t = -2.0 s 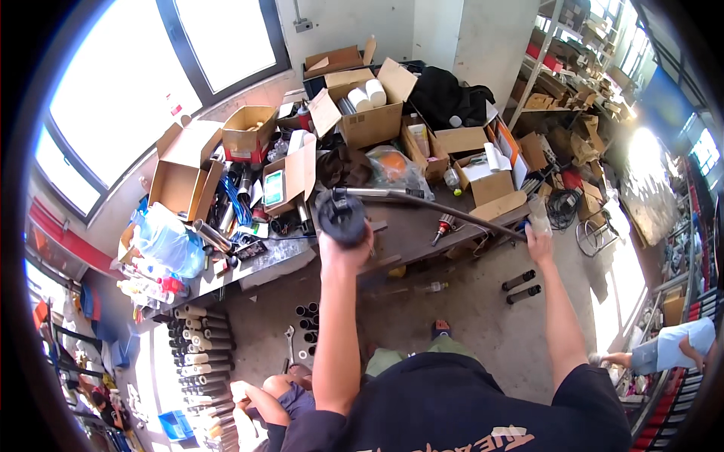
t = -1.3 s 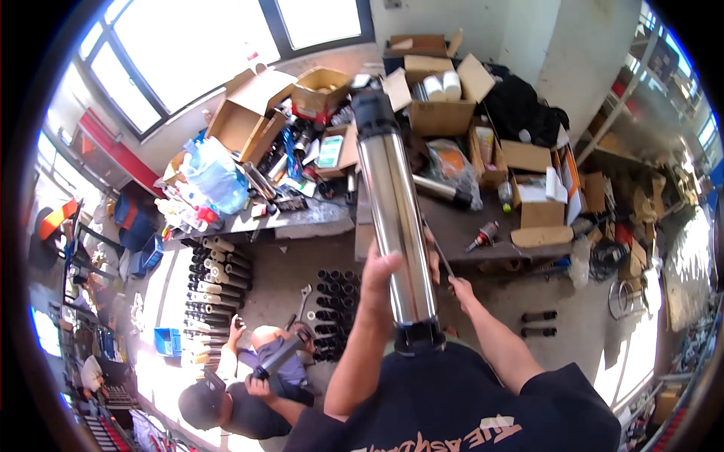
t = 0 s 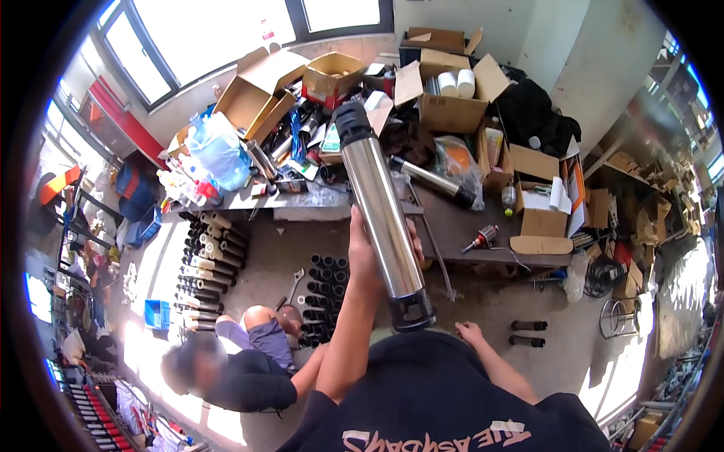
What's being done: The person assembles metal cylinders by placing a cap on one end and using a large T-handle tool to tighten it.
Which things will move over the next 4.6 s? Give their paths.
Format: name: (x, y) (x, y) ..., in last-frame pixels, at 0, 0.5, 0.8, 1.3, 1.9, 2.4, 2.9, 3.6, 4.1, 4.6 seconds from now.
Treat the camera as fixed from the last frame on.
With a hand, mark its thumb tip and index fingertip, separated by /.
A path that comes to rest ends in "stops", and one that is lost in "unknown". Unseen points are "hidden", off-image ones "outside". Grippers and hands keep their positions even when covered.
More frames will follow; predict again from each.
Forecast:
steel cylinder with black end caps: (382, 215) (368, 219) (364, 218) (365, 232) (357, 233) (350, 227) (355, 222) (541, 342) (526, 356) (526, 359)
left hand: (354, 209)/(403, 206) (339, 210)/(383, 211) (325, 225)/(366, 211) (336, 234)/(377, 222) (333, 237)/(374, 231) (329, 234)/(352, 228) (334, 228)/(371, 225) (504, 354)/(527, 328) (438, 344)/(435, 337) (412, 353)/(406, 351)
right hand: (456, 325)/(459, 329) (466, 328)/(469, 333) (463, 328)/(467, 331) (471, 332)/(475, 335) (467, 327)/(470, 330) (463, 330)/(468, 333) (445, 330)/(451, 329) (568, 330)/(574, 334) (524, 360)/(531, 364) (526, 378)/(532, 382)

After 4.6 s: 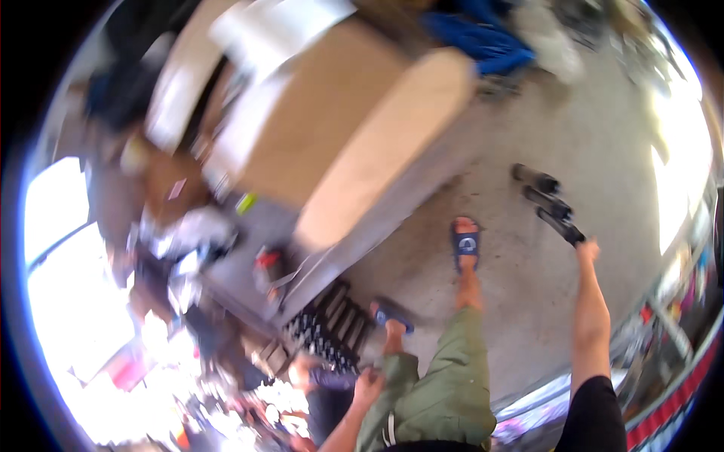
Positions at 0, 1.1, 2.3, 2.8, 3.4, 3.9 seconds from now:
steel cylinder with black end caps: hidden (331, 329) (186, 366) (192, 384) (148, 348) (190, 422)
long metal bar: hidden hidden (268, 428) outside (191, 445) (128, 363)
left hand: (381, 377)/(378, 372) (331, 350)/(339, 351) (156, 405)/(154, 396) (189, 434)/(172, 419) (147, 430)/(142, 399) outside
right hand: (572, 240)/(584, 239) (347, 312)/(359, 315) (387, 417)/(414, 417) outside (232, 448)/(233, 442) (89, 294)/(89, 286)

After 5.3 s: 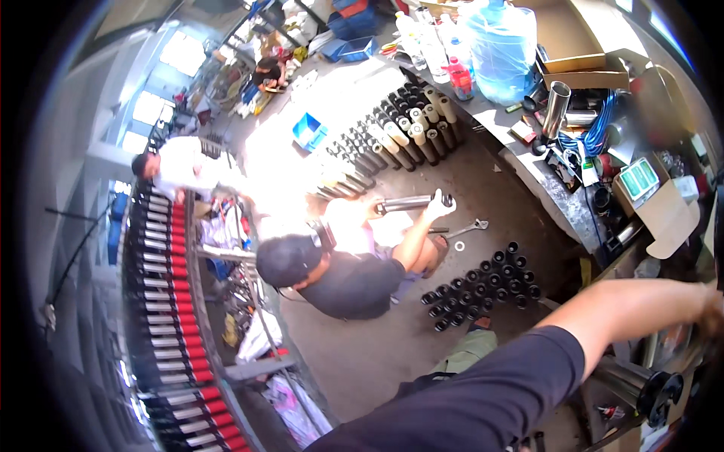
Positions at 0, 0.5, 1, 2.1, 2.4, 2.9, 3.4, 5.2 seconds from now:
steel cylinder with black end caps: (628, 381) (628, 381) (628, 381) (628, 381) (628, 381) (625, 383) (620, 337) (590, 431)
long metal bar: hidden (610, 413) (672, 319) (657, 411) (668, 395) (639, 446) hidden (595, 393)
right hand: outside (617, 407)/(614, 398) unknown

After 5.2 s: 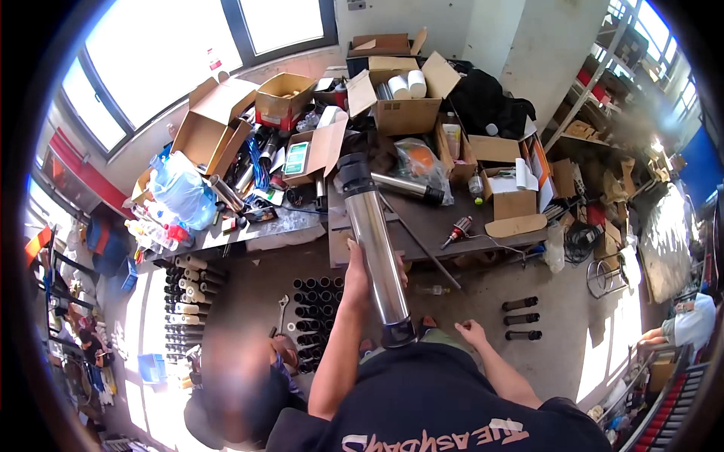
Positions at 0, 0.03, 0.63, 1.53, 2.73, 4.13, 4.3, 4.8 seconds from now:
steel cylinder with black end caps: (374, 249) (378, 248) (369, 244) (502, 339) (520, 340) stops
steel cylinder with black end caps: hidden hidden hidden hidden (336, 368) (336, 215) (340, 204) (359, 207)
long metal bar: (419, 241) (419, 241) (419, 241) (419, 241) hidden (462, 264) (472, 273) (435, 245)
left hand: (345, 240)/(392, 244) (350, 241)/(394, 248) (340, 228)/(390, 229) (433, 360)/(428, 350) (345, 377)/(332, 381) (332, 196)/(321, 192) (336, 173)/(327, 173) (378, 201)/(363, 186)
right hand: (457, 324)/(465, 325) (457, 325)/(465, 326) (456, 341)/(463, 344) (502, 339)/(516, 338) (485, 276)/(488, 277) (483, 310)/(492, 320) (488, 329)/(496, 339) (487, 319)/(495, 327)

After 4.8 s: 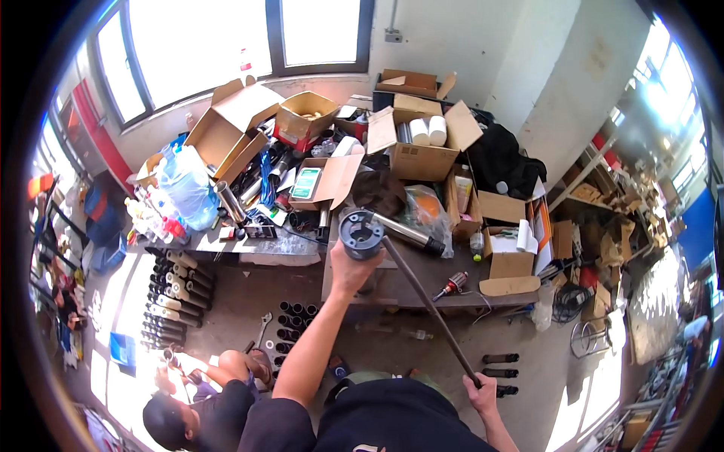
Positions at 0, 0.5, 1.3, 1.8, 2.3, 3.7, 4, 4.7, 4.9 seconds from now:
long metal bar: (430, 305) (344, 318) (378, 259) (350, 205) (376, 215) hidden (415, 211) (275, 310) (276, 307)
left hand: (382, 253)/(369, 234) (386, 239)/(366, 226) (387, 238)/(362, 228) (383, 237)/(360, 225) (372, 232)/(350, 223) (376, 233)/(351, 221) (398, 238)/(374, 227) (380, 238)/(334, 241) (417, 252)/(387, 239)
right hand: (468, 377)/(474, 385) (398, 386)/(381, 377) (461, 358)/(462, 320) (232, 233)/(221, 222) (486, 246)/(479, 250) (230, 257)/(205, 258) (398, 144)/(397, 142) (388, 384)/(377, 388) (304, 373)/(296, 369)

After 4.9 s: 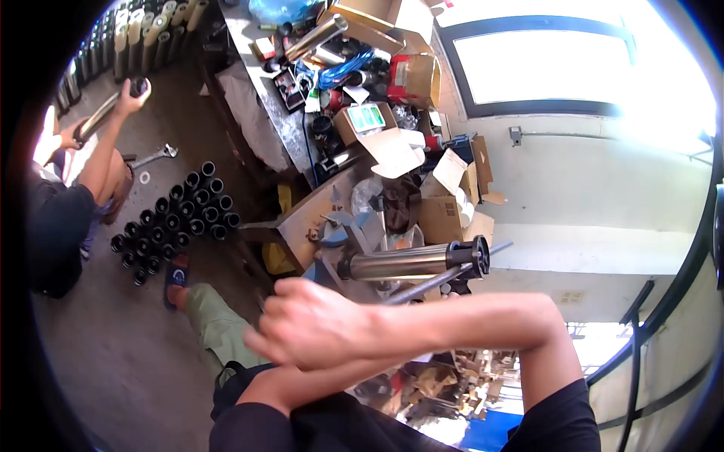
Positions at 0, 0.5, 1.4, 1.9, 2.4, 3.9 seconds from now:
steel cylinder with black end caps: (409, 262) (409, 262) (409, 262) (409, 262) (414, 265) (514, 381)
long metal bar: (424, 287) (475, 261) (478, 256) (458, 268) (430, 279) (321, 338)
left hand: (469, 318)/(462, 289) (464, 352)/(448, 372) (398, 189)/(402, 175) (428, 177)/(421, 170) (420, 218)/(379, 214) (459, 361)/(471, 362)
right hand: (289, 353)/(274, 338) (478, 145)/(472, 144) (508, 315)/(499, 319) (500, 328)/(487, 335) (478, 364)/(465, 373) (312, 355)/(310, 363)

